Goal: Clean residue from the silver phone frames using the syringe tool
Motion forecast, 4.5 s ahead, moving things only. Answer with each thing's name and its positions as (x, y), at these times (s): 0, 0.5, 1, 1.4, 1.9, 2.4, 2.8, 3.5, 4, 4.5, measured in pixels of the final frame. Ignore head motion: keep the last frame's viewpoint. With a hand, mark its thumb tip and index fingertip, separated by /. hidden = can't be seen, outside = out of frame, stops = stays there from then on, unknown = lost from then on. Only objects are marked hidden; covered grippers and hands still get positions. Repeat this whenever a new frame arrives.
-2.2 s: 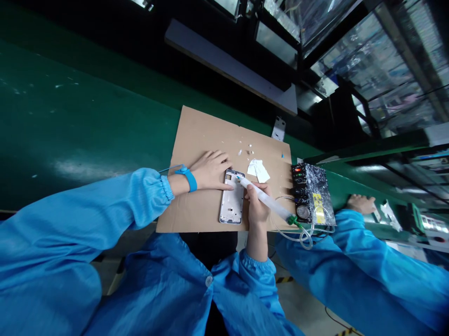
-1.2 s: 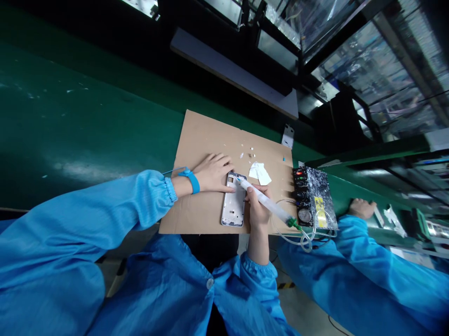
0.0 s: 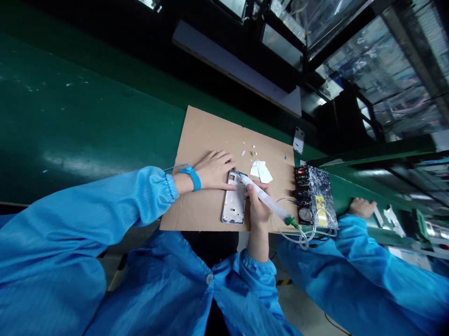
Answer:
syringe tool with green cap: (268, 201) (269, 201) (275, 204) (276, 206) (283, 212) (272, 205) (275, 207) (277, 213) (272, 207) (272, 208)
silver phone frame: (234, 198) (234, 198) (229, 181) (194, 79) stops
left hand: (236, 189)/(232, 172) (236, 189)/(232, 172) (229, 171)/(225, 155) (173, 91)/(168, 84) (194, 118)/(190, 116) stops
right hand: (249, 183)/(251, 185) (250, 183)/(252, 188) (262, 183)/(261, 187) (265, 184)/(262, 186) (274, 189)/(271, 189) (264, 189)/(263, 185) (266, 189)/(264, 188) (261, 192)/(261, 188) stops

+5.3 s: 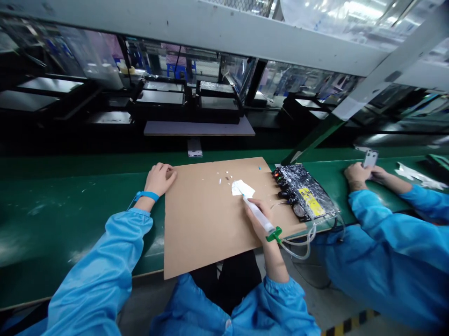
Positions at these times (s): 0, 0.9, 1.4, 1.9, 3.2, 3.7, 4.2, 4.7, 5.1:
silver phone frame: hidden hidden hidden hidden (75, 155) (125, 154) (213, 202) (227, 214) (226, 222)
left hand: (174, 173)/(172, 172) (174, 172)/(172, 172) (174, 172)/(172, 171) (174, 173)/(172, 172) (91, 164)/(57, 160) (125, 164)/(98, 160) (193, 204)/(196, 187) (218, 206)/(219, 189) (222, 213)/(222, 196)
right hand: (246, 205)/(247, 201) (247, 204)/(249, 200) (246, 205)/(247, 202) (245, 204)/(247, 201) (247, 203)/(253, 199) (247, 202)/(248, 200) (247, 203)/(248, 200) (245, 204)/(246, 201) (237, 202)/(240, 203)

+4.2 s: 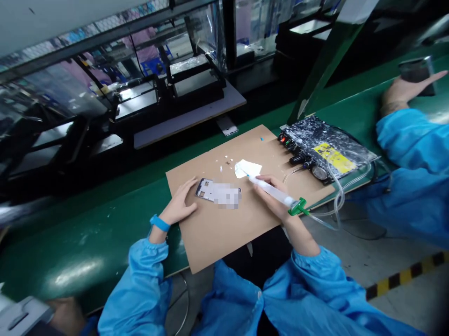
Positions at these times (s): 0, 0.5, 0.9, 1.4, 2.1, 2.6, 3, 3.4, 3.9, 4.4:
syringe tool with green cap: (274, 193) (274, 195) (269, 188) (261, 195) stops
silver phone frame: (218, 193) (236, 201) (238, 209) stops
left hand: (201, 200)/(200, 183) (228, 194)/(223, 177) (232, 200)/(228, 183) stops
right hand: (253, 185)/(255, 180) (252, 186)/(253, 181) (241, 187)/(248, 186) (236, 195)/(242, 190) stops

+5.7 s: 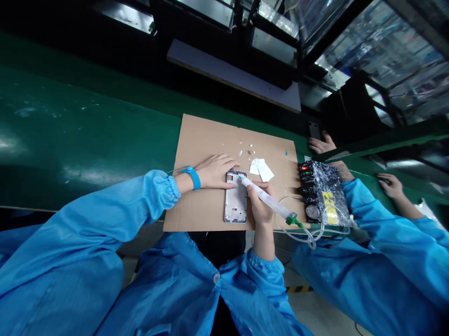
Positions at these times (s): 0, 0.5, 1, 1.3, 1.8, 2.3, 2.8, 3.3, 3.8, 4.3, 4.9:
silver phone frame: (236, 197) (236, 197) (236, 197) (236, 197) (236, 197) (236, 197) (236, 197) (236, 197) (236, 197) (231, 191) (182, 70)
left hand: (235, 186)/(238, 168) (235, 186)/(239, 168) (235, 186)/(239, 169) (236, 187)/(239, 169) (236, 187)/(238, 168) (236, 186)/(239, 168) (235, 186)/(238, 168) (236, 186)/(239, 168) (236, 186)/(240, 168) (232, 180)/(235, 161) (164, 103)/(161, 98)
right hand: (249, 184)/(252, 187) (249, 184)/(251, 186) (245, 183)/(246, 180) (248, 184)/(250, 185) (246, 184)/(250, 186) (246, 183)/(250, 185) (246, 183)/(249, 184) (245, 184)/(249, 182) (246, 183)/(249, 184) (257, 181)/(260, 183) (259, 182)/(260, 181)

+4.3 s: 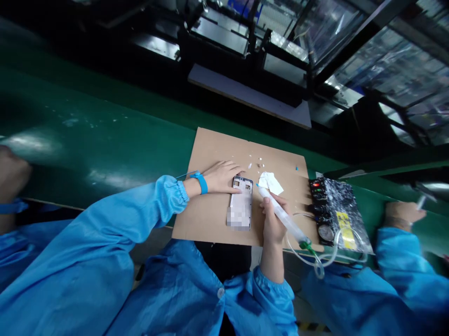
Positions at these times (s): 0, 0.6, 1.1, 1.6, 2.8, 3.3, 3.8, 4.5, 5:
syringe tool with green cap: (283, 217) (285, 218) (297, 221) (292, 220) (289, 222) (290, 221) (292, 219) (291, 219) (288, 219)
silver phone frame: (240, 203) (227, 109) stops
silver phone frame: hidden hidden hidden hidden (19, 99) (19, 99) (104, 72) (233, 183) (245, 198)
left hand: (241, 191)/(245, 173) (182, 117)/(180, 113) (196, 128)/(190, 122) (199, 131)/(192, 124) (198, 132)/(195, 123) (160, 110)/(155, 98) (126, 93)/(100, 78) (207, 177)/(212, 157) (233, 187)/(236, 168)
right hand: (266, 195)/(269, 197) (269, 196)/(269, 195) (285, 201)/(285, 202) (280, 201)/(280, 201) (274, 202)/(277, 200) unknown

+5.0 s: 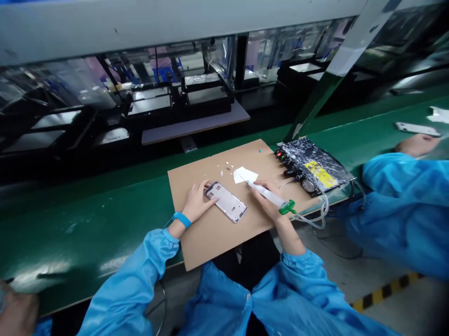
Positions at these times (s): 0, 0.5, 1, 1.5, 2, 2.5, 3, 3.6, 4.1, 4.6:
syringe tool with green cap: (270, 196) (268, 198) (254, 200) stops
silver phone frame: (227, 202) (230, 215) stops
left hand: (217, 198)/(211, 182) (226, 205)/(224, 187) stops
right hand: (252, 187)/(253, 185) (246, 191)/(251, 188) (231, 198)/(238, 195) (231, 199)/(238, 196) (231, 198)/(239, 196) (231, 198)/(239, 195) (231, 197)/(240, 195) stops

